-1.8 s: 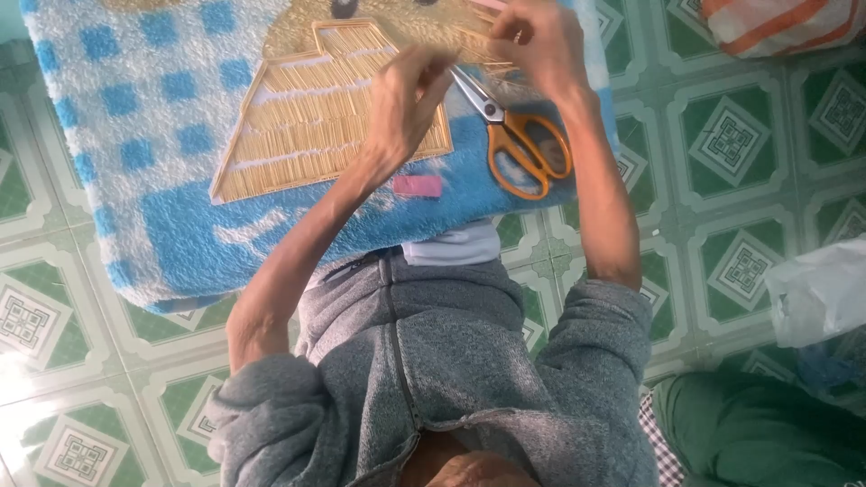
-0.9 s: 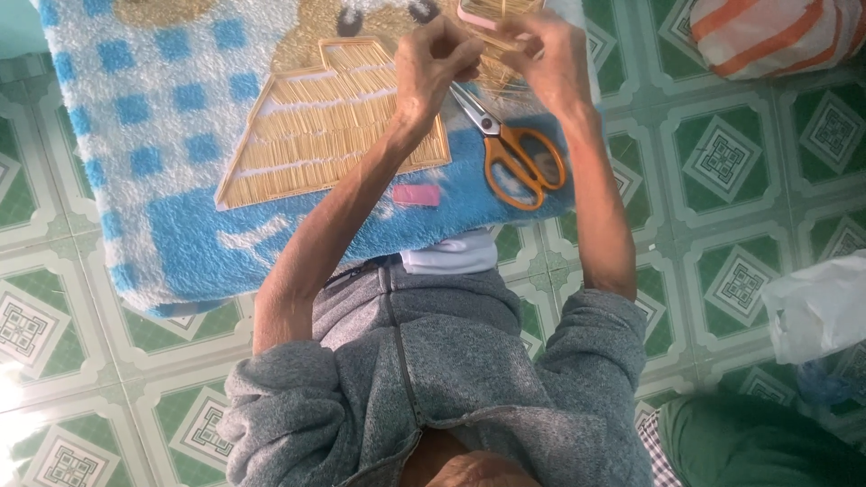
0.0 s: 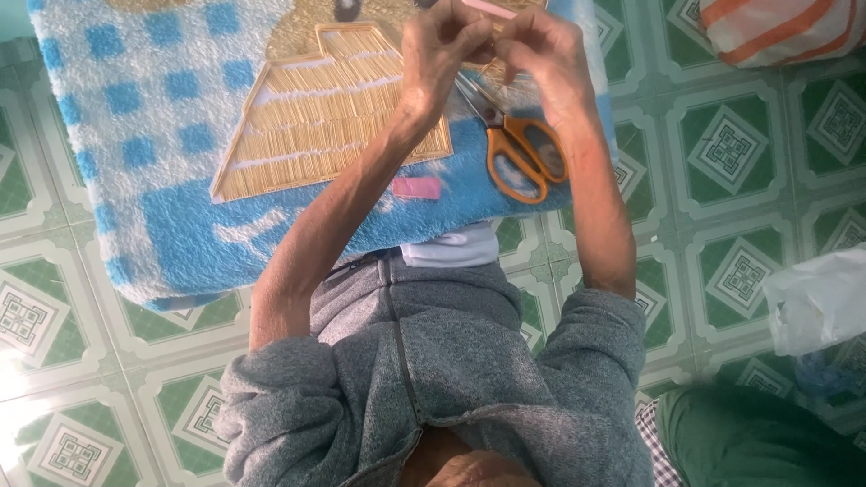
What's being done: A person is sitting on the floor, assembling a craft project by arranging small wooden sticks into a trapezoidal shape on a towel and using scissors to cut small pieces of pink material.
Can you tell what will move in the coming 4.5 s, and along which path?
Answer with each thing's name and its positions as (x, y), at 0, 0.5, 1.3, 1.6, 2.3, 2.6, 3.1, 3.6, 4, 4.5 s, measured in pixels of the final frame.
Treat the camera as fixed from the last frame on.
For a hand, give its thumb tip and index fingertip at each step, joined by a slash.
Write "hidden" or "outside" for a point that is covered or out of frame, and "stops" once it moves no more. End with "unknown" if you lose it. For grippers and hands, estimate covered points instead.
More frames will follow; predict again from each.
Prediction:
small pink block: (417, 188) (417, 188) (417, 188) (417, 188) (417, 188) (417, 188) (417, 188) (417, 188) (408, 185) (370, 182)
thin wooden stick: hidden hidden hidden hidden hidden hidden hidden hidden (351, 170) (374, 195)
left hand: (489, 30)/(484, 31) (500, 47)/(493, 33) (495, 60)/(490, 61) (487, 47)/(494, 47) (471, 36)/(484, 19) (478, 44)/(482, 40) (482, 21)/(486, 19) (454, 119)/(454, 111) (363, 186)/(356, 155) (378, 221)/(379, 199)
right hand: (498, 50)/(502, 44) (504, 51)/(505, 46) (512, 41)/(518, 35) (518, 52)/(525, 47) (522, 50)/(524, 41) (522, 49)/(527, 44) (530, 53)/(536, 46) (465, 131)/(470, 124) (418, 194)/(411, 165) (398, 190)/(394, 172)

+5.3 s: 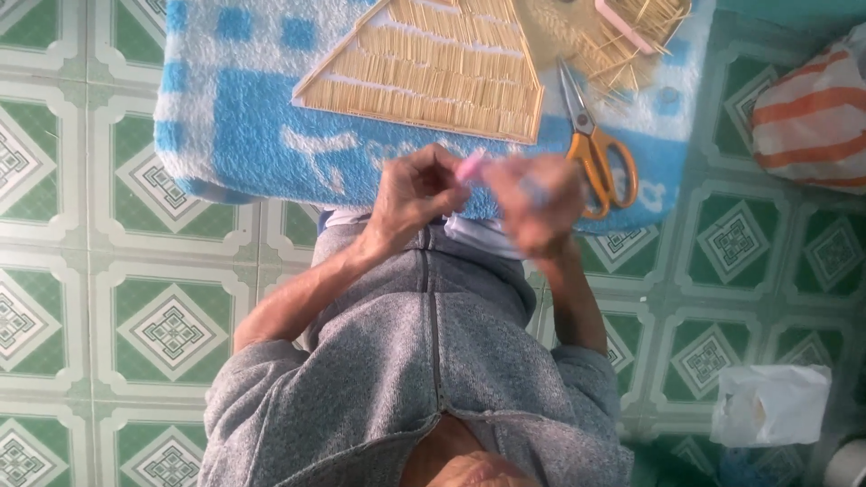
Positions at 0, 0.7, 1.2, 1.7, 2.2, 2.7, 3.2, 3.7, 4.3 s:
small pink block: (472, 166) (506, 172) (511, 169) (491, 163) (481, 146) (488, 139) (515, 136) (513, 131) (499, 160)
left hand: (468, 190)/(469, 172) (462, 165)/(461, 162) (469, 179)/(469, 169) (461, 180)/(464, 162) (464, 182)/(471, 157) (464, 183)/(476, 157) (461, 183)/(473, 157) (458, 186)/(470, 162) (463, 176)/(463, 174)
right hand: (508, 163)/(499, 158) (504, 197)/(491, 168) (506, 192)/(500, 163) (492, 171)/(503, 146) (490, 159)/(493, 144) (519, 198)/(523, 146) (509, 153)/(513, 139) (506, 152)/(508, 136) (590, 177)/(611, 166)

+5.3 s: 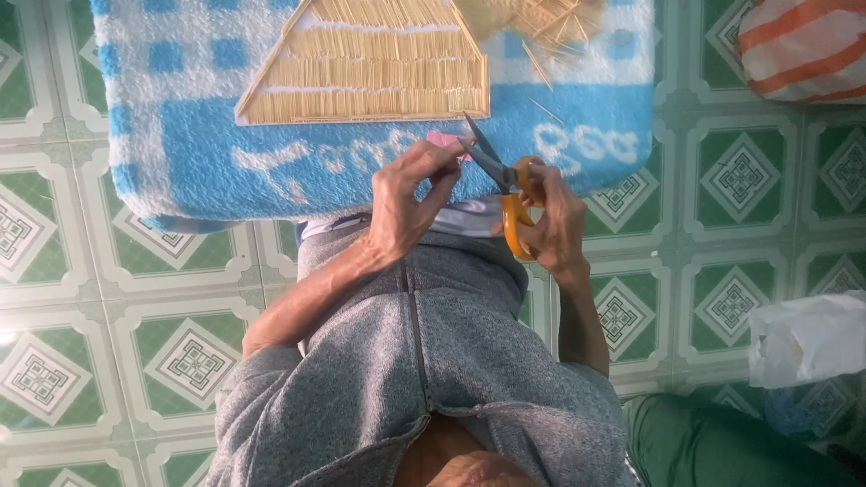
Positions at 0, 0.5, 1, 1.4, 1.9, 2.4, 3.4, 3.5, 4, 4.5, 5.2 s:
orange-handled scissors: (511, 185) (511, 199) (564, 115) (548, 105) stops
thin wooden stick: (467, 149) hidden hidden hidden (390, 189) (319, 127) (318, 122) (317, 122) (313, 121) (315, 121) (344, 118)
left hand: (458, 169)/(469, 149) (464, 179)/(477, 159) (383, 133)/(386, 122) (383, 196)/(377, 198) (374, 199)/(377, 194) (301, 126)/(300, 125) (306, 118)/(301, 117) (305, 117)/(302, 117) (300, 117)/(295, 113) (302, 118)/(293, 111) (297, 118)/(288, 111)
right hand: (491, 207)/(518, 178) (488, 216)/(513, 193) (560, 142)/(591, 133) (449, 183)/(448, 173) (385, 188)/(386, 186) (319, 124)/(330, 128) (312, 116)/(320, 121) (314, 115)/(323, 122) (310, 118)/(317, 121) (311, 126)/(311, 110) (447, 101)/(454, 119)

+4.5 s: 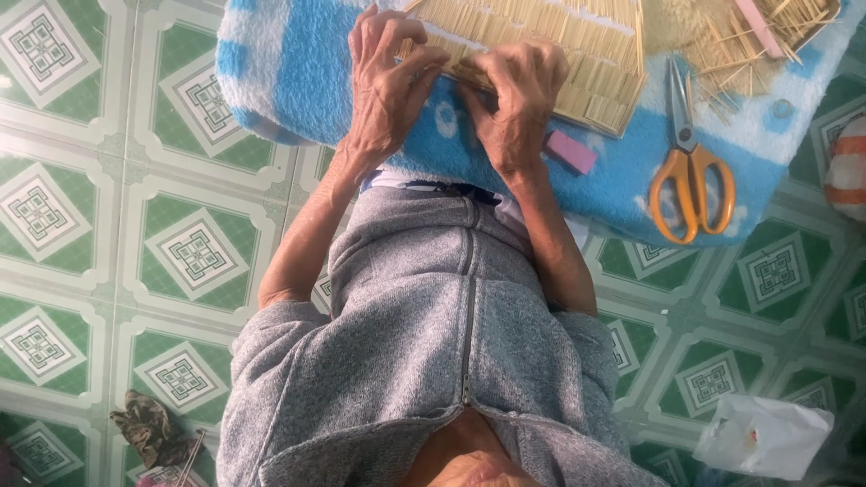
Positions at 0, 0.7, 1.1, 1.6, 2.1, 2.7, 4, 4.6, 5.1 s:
thin wooden stick: (453, 74) (486, 84) (526, 97) (510, 93) (512, 94) hidden hidden hidden hidden
left hand: (447, 66)/(443, 57) (437, 63)/(436, 53) (504, 86)/(510, 71) (497, 81)/(496, 77) (500, 80)/(498, 79) (487, 92)/(494, 92) (507, 96)/(516, 96) (504, 102)/(511, 97) (542, 126)/(550, 117)
right hand: (450, 78)/(465, 64) (616, 116)/(611, 137) (535, 103)/(550, 96) (528, 89)/(536, 96) (530, 92)/(538, 97) (753, 106)/(755, 117) (762, 76)/(760, 82) (767, 71)/(776, 65) (714, 134)/(717, 113)

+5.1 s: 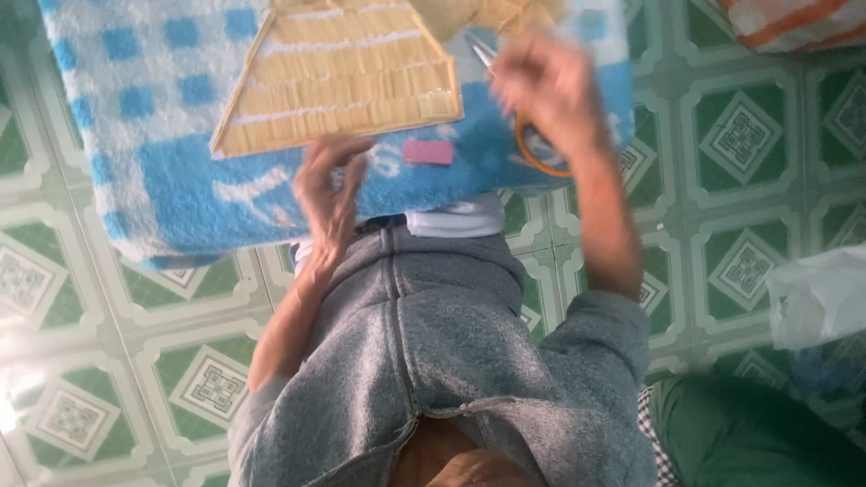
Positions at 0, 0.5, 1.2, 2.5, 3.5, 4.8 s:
orange-handled scissors: (521, 101) (521, 101) (521, 101) (527, 102) (472, 199) (519, 87)
small pink block: (428, 152) (428, 152) (431, 108) (427, 153) stops
thin wooden stick: hidden (406, 163) (401, 180) (393, 184) (408, 175) (371, 178)
left hand: (367, 156)/(369, 145) (397, 163)/(397, 159) (402, 203)/(399, 191) (396, 195)/(397, 192) (414, 190)/(417, 177) (381, 194)/(373, 179)
right hand: (501, 88)/(493, 71) (409, 168)/(412, 162) (428, 153)/(411, 136) (509, 141)/(511, 120) (455, 224)/(481, 189) (519, 112)/(536, 102)

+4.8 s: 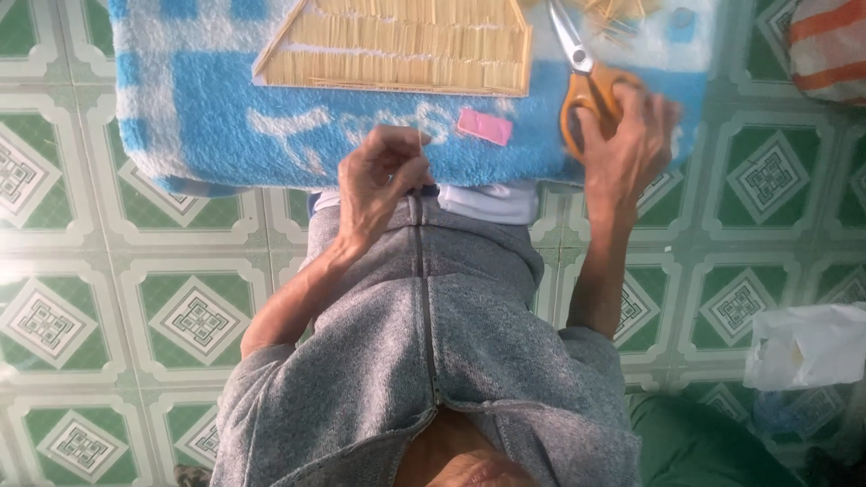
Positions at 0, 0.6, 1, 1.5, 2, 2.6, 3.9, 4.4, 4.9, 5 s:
small pink block: (484, 126) (447, 129) (469, 153) (452, 169) (451, 141) (479, 137) stops
thin wooden stick: (421, 143) (435, 160) (431, 153) (401, 129) (441, 161) (427, 177) (323, 94) stops
left hand: (428, 163)/(424, 145) (439, 173)/(440, 152) (439, 173)/(436, 161) (407, 139)/(408, 145) (443, 172)/(439, 161) (418, 177)/(420, 181) (307, 91)/(295, 84) (307, 91)/(299, 88) (311, 89)/(307, 81) (313, 87)/(307, 82)
right hand: (582, 105)/(603, 98) (453, 149)/(451, 129) (476, 161)/(484, 138) (459, 168)/(454, 156) (458, 152)/(461, 135) (430, 178)/(434, 179) (338, 87)/(345, 94) (339, 85)/(343, 90) stops

